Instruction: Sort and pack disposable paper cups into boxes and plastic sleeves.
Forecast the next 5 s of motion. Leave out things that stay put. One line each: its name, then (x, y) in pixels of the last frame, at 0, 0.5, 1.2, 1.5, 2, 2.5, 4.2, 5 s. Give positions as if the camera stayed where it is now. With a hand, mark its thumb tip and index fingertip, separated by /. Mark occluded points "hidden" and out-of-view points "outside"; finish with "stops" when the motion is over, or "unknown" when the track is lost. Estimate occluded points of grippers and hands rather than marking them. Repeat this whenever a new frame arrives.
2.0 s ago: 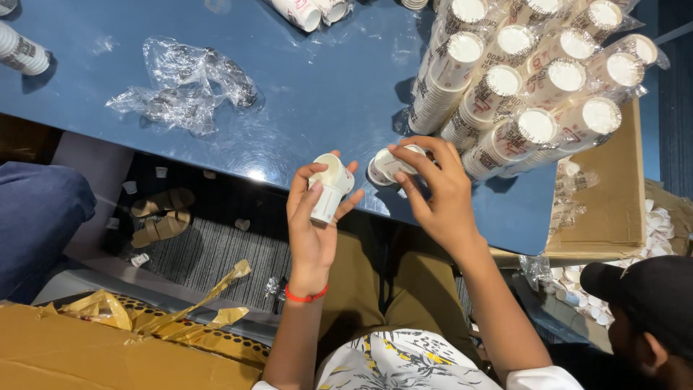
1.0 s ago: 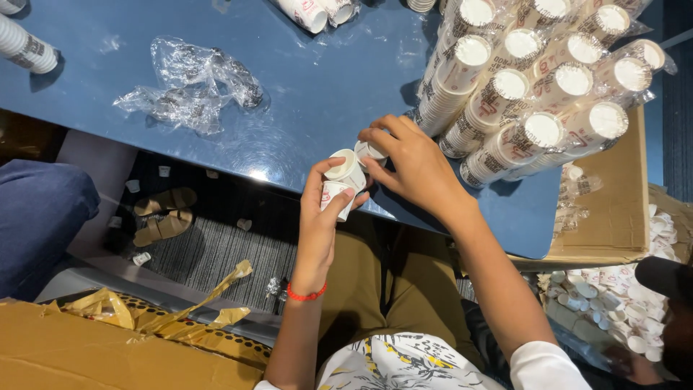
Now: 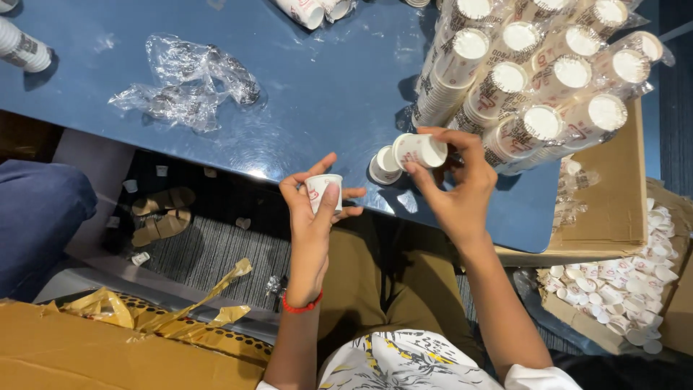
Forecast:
short stack of paper cups: (384, 165) (387, 170) (389, 130) (388, 96) (405, 65) (405, 59) hidden hidden
white paper cup: (324, 193) (386, 165) hidden hidden hidden hidden hidden hidden
left hand: (335, 185)/(315, 170) (408, 169)/(376, 128) (405, 150)/(364, 104) (390, 123)/(356, 81) (396, 122)/(393, 99) (407, 148)/(405, 126) outside outside
right hand: (409, 160)/(442, 138) (386, 182)/(405, 137) (407, 194)/(424, 161) (420, 200)/(423, 187) (419, 204)/(416, 197) (418, 205)/(416, 196) (349, 223)/(344, 219) outside

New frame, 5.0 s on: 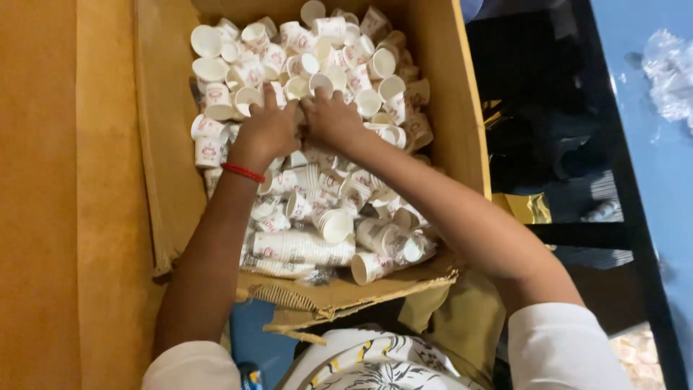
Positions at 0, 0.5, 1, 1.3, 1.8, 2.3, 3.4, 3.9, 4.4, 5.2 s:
tall stack of paper cups: hidden hidden hidden hidden hidden hidden (322, 153) (321, 101) (282, 91) (325, 115)
left hand: (297, 142)/(298, 98) (304, 161)/(299, 115) (298, 166)/(294, 119) (310, 176)/(301, 136) (315, 171)/(307, 136) (316, 166)/(309, 147) (307, 172)/(307, 151) (305, 178)/(302, 156) (301, 131)/(268, 88) (313, 131)/(303, 88)
right hand: (304, 134)/(308, 107) (309, 142)/(313, 108) (318, 127)/(318, 101) (303, 147)/(295, 126) (312, 162)/(298, 129) (310, 158)/(299, 128) (317, 179)/(291, 136) (304, 129)/(310, 106) (273, 94)/(281, 76) (327, 142)/(334, 113)

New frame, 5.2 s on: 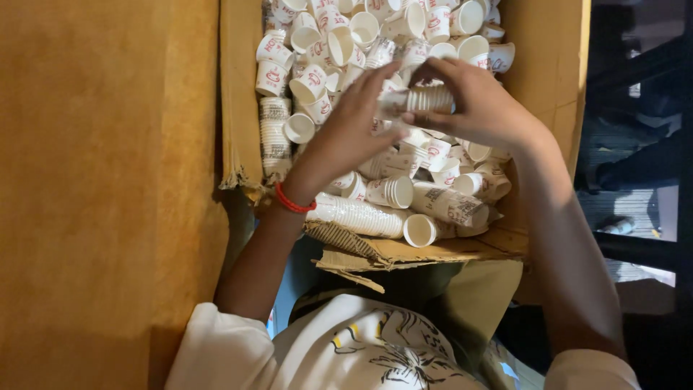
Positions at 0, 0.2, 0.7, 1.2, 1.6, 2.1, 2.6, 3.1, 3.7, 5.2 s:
tall stack of paper cups: (417, 102) (422, 92) (397, 106) (419, 134) (419, 150) (411, 163) (397, 178) (391, 181) (385, 183) (376, 178)
small nested stack of paper cups: hidden hidden hidden (494, 92) (439, 128) hidden hidden hidden hidden hidden
left hand: (404, 121)/(401, 70) (428, 145)/(407, 63) (423, 125)/(394, 74) (437, 145)/(411, 99) (440, 188)/(426, 134) (435, 170)/(416, 119) (425, 192)/(408, 154) (419, 200)/(408, 170) (411, 189)/(393, 162) (404, 182)/(381, 151)
right hand: (415, 133)/(420, 97) (413, 115)/(423, 46) (394, 220)/(386, 172) (475, 76)/(489, 68) (417, 141)/(430, 102) (444, 106)/(414, 85) (423, 158)/(414, 141) (398, 166)/(393, 157) (437, 155)/(432, 128) (434, 159)/(433, 156)

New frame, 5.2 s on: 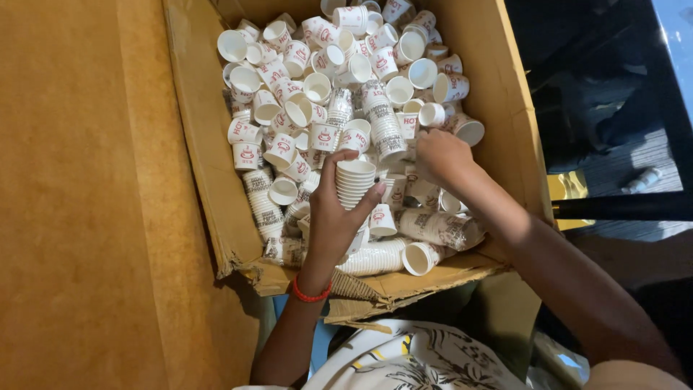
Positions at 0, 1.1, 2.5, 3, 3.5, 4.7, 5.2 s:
tall stack of paper cups: (354, 188) (374, 206) (355, 213) (344, 198) (351, 187) (375, 186) (321, 175)
left hand: (382, 189)/(356, 159) (400, 199)/(363, 158) (356, 170)/(373, 165) (325, 156)/(355, 161) (332, 137)/(364, 147) (386, 148)/(392, 129) (295, 131)/(324, 107)
right hand: (425, 152)/(426, 149) (372, 162)/(368, 157) (366, 156)/(343, 149) (370, 216)/(361, 161) (385, 234)/(376, 208) (387, 124)/(395, 107) (370, 102)/(350, 99)

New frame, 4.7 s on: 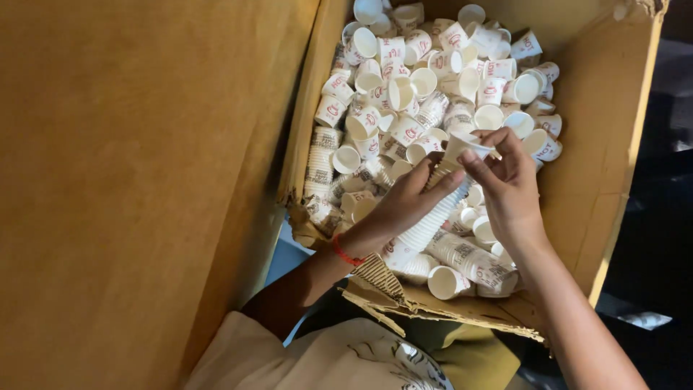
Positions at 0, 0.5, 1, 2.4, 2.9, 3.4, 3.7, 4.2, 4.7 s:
tall stack of paper cups: (433, 206) (398, 179) (362, 155) (391, 173) (397, 189) (391, 194) (387, 192) (382, 188) (381, 179)
clear printed plastic sleeve: hidden hidden hidden hidden hidden hidden (479, 150) (447, 167) (461, 189)
left hand: (460, 175)/(460, 163) (401, 133)/(417, 124) (310, 123)/(337, 103) (397, 134)/(400, 115) (408, 149)/(410, 134) (401, 151)/(409, 140) (378, 148)/(401, 136) (357, 153)/(374, 128) (377, 122)/(405, 116)
right hand: (466, 156)/(475, 145) (470, 132)/(445, 125) (432, 186)/(423, 180) outside unknown

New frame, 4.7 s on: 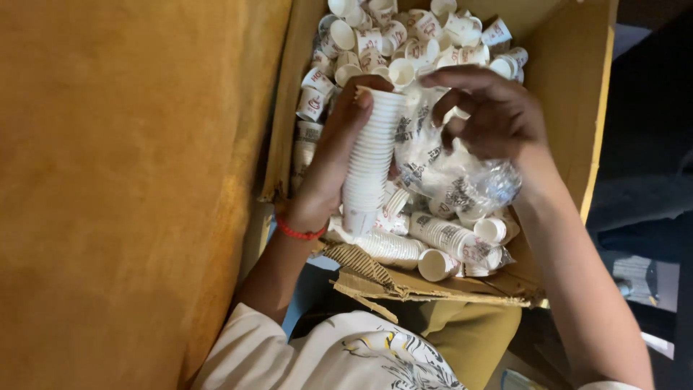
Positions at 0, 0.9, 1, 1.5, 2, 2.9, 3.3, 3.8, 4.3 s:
tall stack of paper cups: (370, 160) (336, 104) (336, 80) (368, 75) (417, 94) (477, 89) (502, 98) (508, 129) (474, 151)
clear printed plastic sleeve: (453, 163) (459, 201) (455, 206) (428, 204) (473, 222) (549, 200) (556, 221) (576, 254) (424, 258)
left hand: (361, 98)/(389, 91) (292, 57)/(343, 61) (284, 38)/(328, 29) (311, 28)/(327, 14) (387, 53)/(389, 24) (438, 163)/(430, 80) (431, 177)/(424, 145) (435, 205)/(433, 191) (426, 183)/(430, 176)
right hand: (464, 122)/(453, 91) (452, 165)/(419, 166) (442, 177)/(411, 179) (433, 169)/(431, 159) (427, 154)/(440, 146) (520, 184)/(525, 62) (497, 161)/(575, 74) (520, 174)/(520, 103) (487, 162)/(511, 78)

